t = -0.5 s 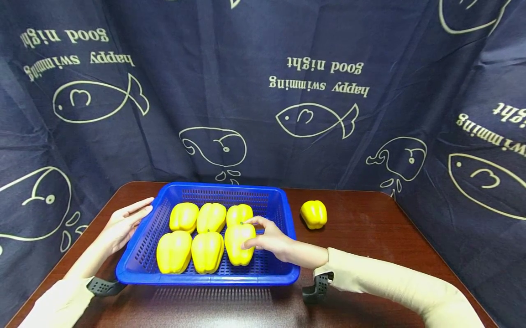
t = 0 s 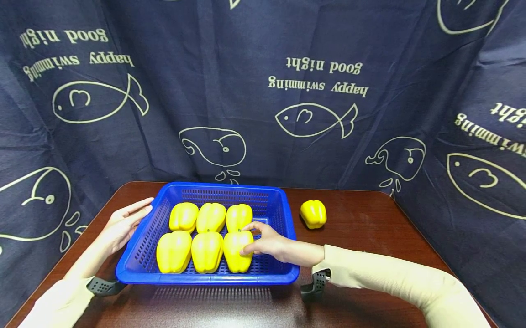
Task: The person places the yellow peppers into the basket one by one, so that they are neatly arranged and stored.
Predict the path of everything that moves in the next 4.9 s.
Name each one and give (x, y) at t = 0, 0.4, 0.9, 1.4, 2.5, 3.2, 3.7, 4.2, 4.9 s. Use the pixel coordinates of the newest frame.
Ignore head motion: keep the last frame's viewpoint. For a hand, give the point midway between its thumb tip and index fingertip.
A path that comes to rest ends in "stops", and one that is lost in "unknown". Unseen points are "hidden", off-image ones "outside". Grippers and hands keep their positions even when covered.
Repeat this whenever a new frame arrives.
right hand: (242, 244) (241, 244) (245, 235) (255, 224) (308, 196) (320, 198) (323, 202) (320, 206) (319, 209)

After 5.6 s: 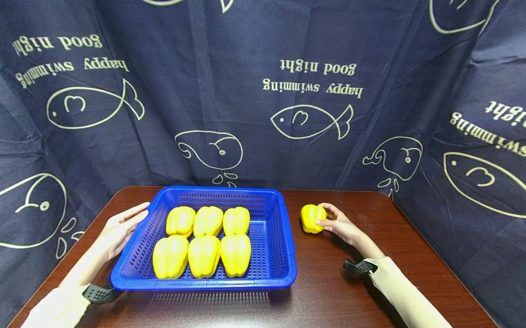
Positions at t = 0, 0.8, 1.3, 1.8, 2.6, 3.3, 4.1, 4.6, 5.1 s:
yellow bell pepper: (312, 219) (312, 220) (312, 215) (306, 203) (261, 203) (220, 208) (200, 214) (197, 219) (192, 227)
right hand: (318, 216) (318, 218) (318, 213) (313, 201) (269, 198) (224, 202) (202, 209) (199, 214) (202, 215)

